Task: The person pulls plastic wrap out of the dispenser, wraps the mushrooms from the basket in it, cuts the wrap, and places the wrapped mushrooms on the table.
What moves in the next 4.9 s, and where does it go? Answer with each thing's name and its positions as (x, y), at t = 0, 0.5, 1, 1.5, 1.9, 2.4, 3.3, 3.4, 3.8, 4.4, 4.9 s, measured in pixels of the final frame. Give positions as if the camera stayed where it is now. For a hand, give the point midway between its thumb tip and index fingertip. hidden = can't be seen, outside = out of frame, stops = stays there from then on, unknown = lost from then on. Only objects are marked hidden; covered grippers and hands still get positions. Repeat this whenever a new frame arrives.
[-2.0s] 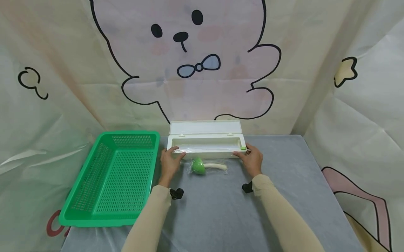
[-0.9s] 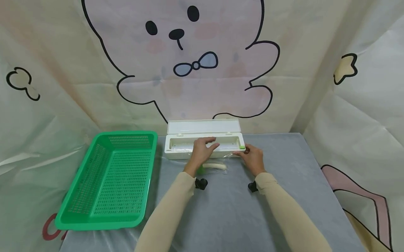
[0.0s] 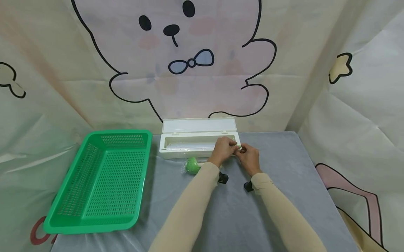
small green sliding cutter: (238, 146) (238, 148) (236, 148) (233, 147) (232, 147) (231, 147) (227, 147) (227, 147) (216, 148) (204, 148) (197, 148)
left hand: (242, 145) (239, 147) (236, 146) (234, 147) (233, 147) (234, 147) (231, 148) (231, 147) (219, 147) (208, 148) (201, 149)

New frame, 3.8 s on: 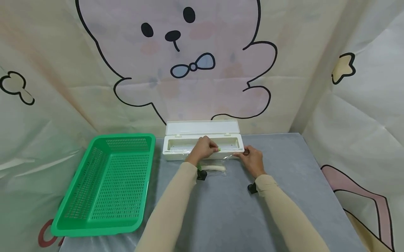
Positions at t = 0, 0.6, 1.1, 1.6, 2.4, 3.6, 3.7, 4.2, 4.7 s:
small green sliding cutter: (218, 150) (206, 150) (200, 150) (181, 151) (180, 151) (171, 152) (170, 151) (166, 152) (166, 151)
left hand: (222, 150) (210, 150) (203, 151) (185, 151) (179, 146) (174, 151) (173, 151) (169, 152) (172, 159)

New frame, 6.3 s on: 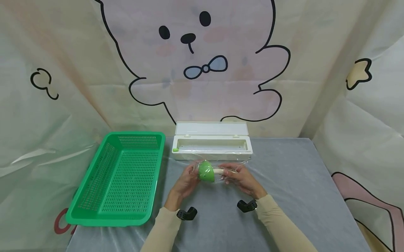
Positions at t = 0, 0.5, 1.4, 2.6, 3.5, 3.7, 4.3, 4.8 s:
green-capped mushroom in plastic wrap: (212, 172) (212, 172) (211, 171) (203, 174) (201, 173) (203, 173) (210, 172) (209, 183)
left hand: (207, 165) (210, 160) (217, 168) (202, 163) (200, 166) (202, 159) (161, 161) (161, 161)
right hand: (223, 171) (219, 174) (219, 171) (210, 179) (209, 180) (209, 179) (221, 178) (217, 187)

